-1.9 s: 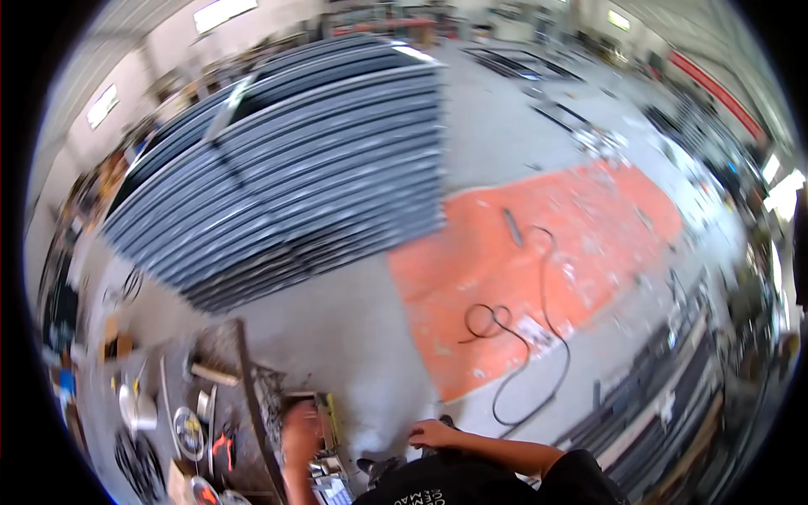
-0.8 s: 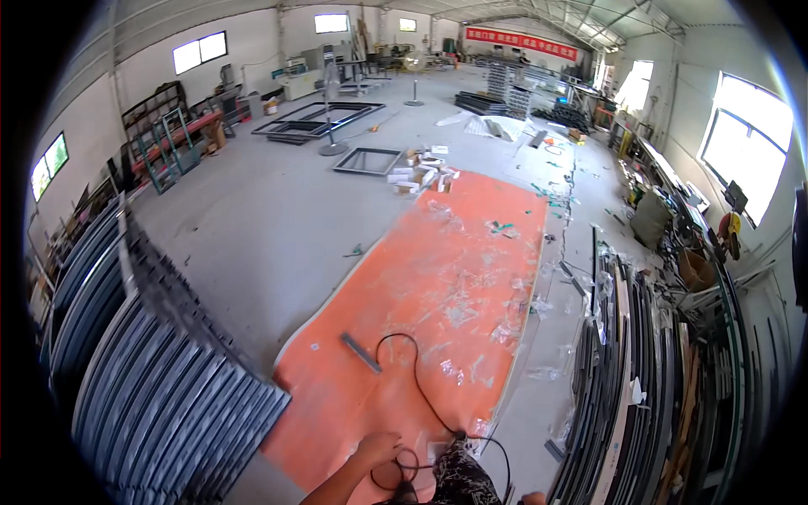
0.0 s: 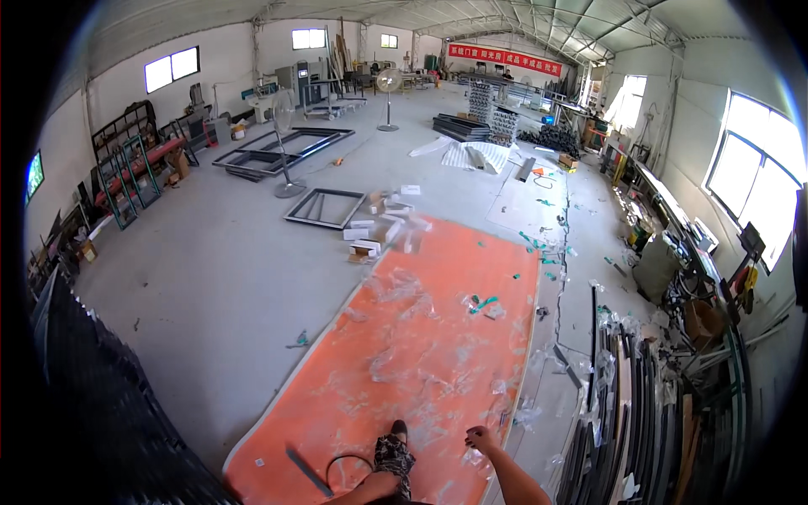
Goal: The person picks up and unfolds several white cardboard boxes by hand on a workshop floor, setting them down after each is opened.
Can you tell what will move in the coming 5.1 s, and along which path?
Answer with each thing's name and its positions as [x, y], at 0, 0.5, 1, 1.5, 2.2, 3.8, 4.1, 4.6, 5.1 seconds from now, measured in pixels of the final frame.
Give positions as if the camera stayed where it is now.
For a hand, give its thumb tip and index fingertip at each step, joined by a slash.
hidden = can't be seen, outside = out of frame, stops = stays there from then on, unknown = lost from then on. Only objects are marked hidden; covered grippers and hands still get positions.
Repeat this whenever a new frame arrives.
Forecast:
left hand: [400, 490]/[397, 485] [409, 390]/[401, 384] [438, 291]/[433, 293] [459, 237]/[454, 244] [465, 214]/[463, 223] [422, 259]/[415, 266] [407, 267]/[401, 270] [407, 242]/[403, 247] [402, 246]/[396, 248]
right hand: [470, 440]/[470, 439] [499, 460]/[497, 464] [521, 292]/[521, 296] [487, 259]/[490, 261] [492, 221]/[493, 227] [422, 238]/[418, 239] [410, 243]/[404, 246] [402, 228]/[397, 229] [404, 227]/[396, 228]

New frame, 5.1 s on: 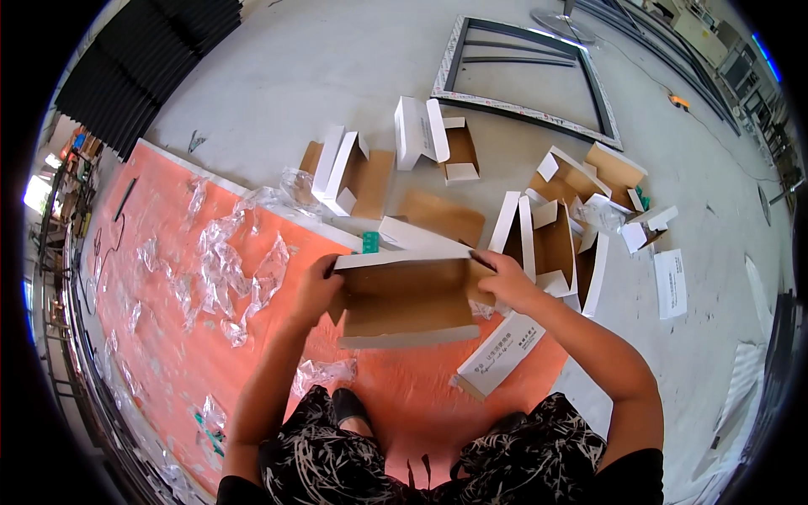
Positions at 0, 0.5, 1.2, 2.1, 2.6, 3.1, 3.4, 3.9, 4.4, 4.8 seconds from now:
white cardboard box: [408, 297] [391, 303] [419, 268] [415, 306] [405, 309] [368, 255] [383, 262] [392, 292] [401, 298] [399, 275]
left hand: [341, 283]/[344, 262] [334, 278]/[338, 259] [392, 293]/[373, 268] [380, 272]/[373, 250] [377, 278]/[366, 255] [377, 263]/[381, 248] [371, 276]/[380, 254] [369, 291]/[381, 262] [374, 280]/[389, 255] [404, 275]/[366, 236]
right hand: [471, 285]/[472, 254] [455, 288]/[449, 239] [459, 246]/[461, 248] [456, 272]/[462, 259] [441, 290]/[437, 265] [399, 314]/[397, 266] [416, 281]/[414, 246] [413, 292]/[415, 232] [413, 295]/[414, 266] [418, 281]/[431, 251]

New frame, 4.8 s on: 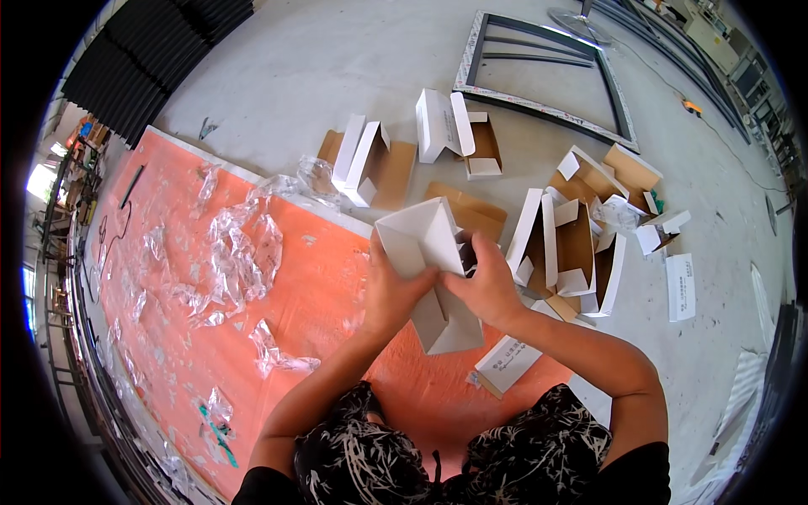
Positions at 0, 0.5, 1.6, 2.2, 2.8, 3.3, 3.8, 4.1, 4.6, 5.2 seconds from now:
white cardboard box: [429, 268] [417, 283] [427, 243] [437, 278] [428, 292] [421, 300] [398, 296] [419, 312] [428, 320] [370, 292]
left hand: [433, 268]/[394, 226] [416, 273]/[409, 239] [437, 271]/[419, 254] [427, 278]/[436, 259] [381, 253]/[399, 248] [405, 248]/[408, 236] [318, 238]/[359, 255] [362, 244]/[407, 272] [381, 248]/[380, 242] [327, 244]/[310, 241]
right hand: [447, 275]/[461, 244] [434, 284]/[440, 251] [434, 269]/[457, 219] [445, 272]/[455, 213] [464, 278]/[449, 268] [458, 288]/[445, 275] [445, 298]/[440, 268] [428, 267]/[415, 227] [431, 259]/[416, 260] [411, 329]/[415, 298]

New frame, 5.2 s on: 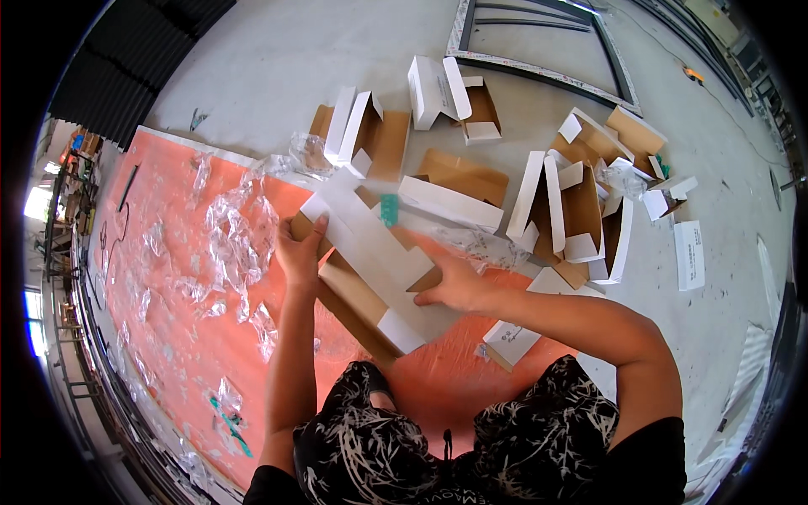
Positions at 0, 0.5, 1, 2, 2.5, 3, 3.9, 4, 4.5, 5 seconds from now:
white cardboard box: [372, 265] [382, 295] [357, 291] stops
white cardboard box: [454, 192] [436, 182] [423, 157] [403, 221] [406, 228] [397, 255] [423, 213] [419, 209] [401, 244] [402, 248]
left hand: [326, 219]/[308, 218] [396, 303]/[372, 269] [375, 227]/[366, 207] [423, 237]/[411, 224] [421, 235]/[405, 211] [414, 239]/[399, 226] [416, 251]/[419, 243] [402, 247]/[404, 239] [378, 230]/[367, 210] [332, 212]/[356, 208]
right hand: [417, 302]/[420, 270] [467, 224]/[464, 199] [479, 188]/[463, 164] [447, 262]/[459, 230] [429, 290]/[423, 256] [430, 288]/[436, 252] [481, 206]/[470, 158] [474, 225]/[467, 163] [468, 255]/[445, 203] [477, 231]/[446, 201]

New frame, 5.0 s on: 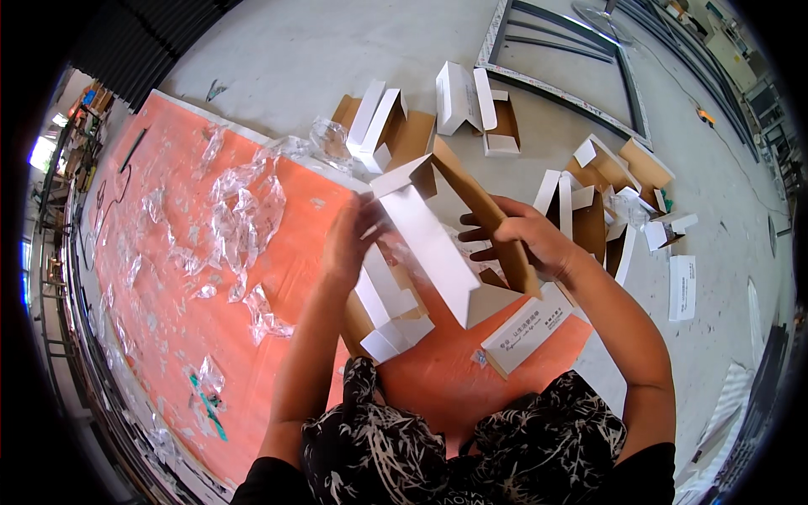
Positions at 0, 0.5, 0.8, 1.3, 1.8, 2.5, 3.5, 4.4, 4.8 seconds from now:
white cardboard box: [448, 237] [459, 265] [451, 265] [449, 202] [405, 206] [416, 196] [382, 286] [381, 275] [354, 246]
white cardboard box with printed lid: [528, 328] [528, 328] [528, 328] [528, 328] [528, 328] [528, 328] [528, 328] [522, 322] [480, 288]
left hand: [353, 199]/[374, 200] [375, 217]/[394, 224] [387, 222]/[378, 214] [468, 252]/[443, 239] [443, 247]/[412, 223] [441, 255]/[433, 237] [373, 305]/[362, 296] [420, 357]/[402, 308] [388, 319]/[366, 272]
right hand: [500, 235]/[469, 204] [510, 248]/[466, 229] [496, 262]/[467, 233] [468, 222]/[487, 182] [421, 232]/[448, 180] [420, 236]/[452, 186] [481, 307]/[481, 300] [524, 350]/[497, 318] [477, 293]/[474, 262]

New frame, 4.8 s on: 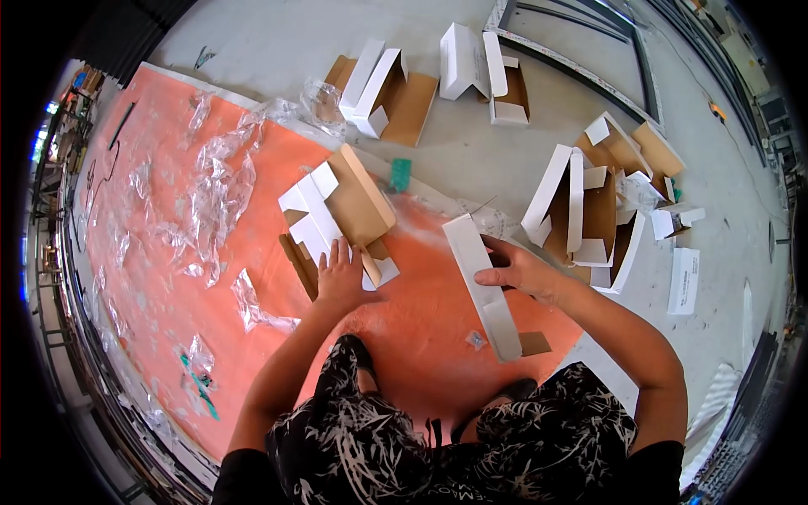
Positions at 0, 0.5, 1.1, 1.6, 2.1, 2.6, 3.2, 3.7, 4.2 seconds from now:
white cardboard box: [341, 217] [307, 226] stops
white cardboard box with printed lid: [486, 288] [450, 287] [435, 264] [451, 261] [439, 267] [443, 321] [435, 308] [443, 310] [485, 260]
left hand: [377, 296]/[354, 245] [448, 272]/[428, 233] [375, 239]/[403, 232] [387, 257]/[401, 232] [379, 271]/[391, 252] [378, 300]/[402, 285] [437, 268]/[448, 249] [433, 274]/[444, 251] [417, 256]/[440, 259]
right hand: [477, 278]/[473, 240] [440, 315]/[426, 244] [492, 241]/[490, 234] [519, 207]/[515, 202] [501, 217]/[509, 185] [551, 144]/[526, 147] [472, 249]/[441, 251] [481, 241]/[472, 241] [516, 196]/[496, 213]

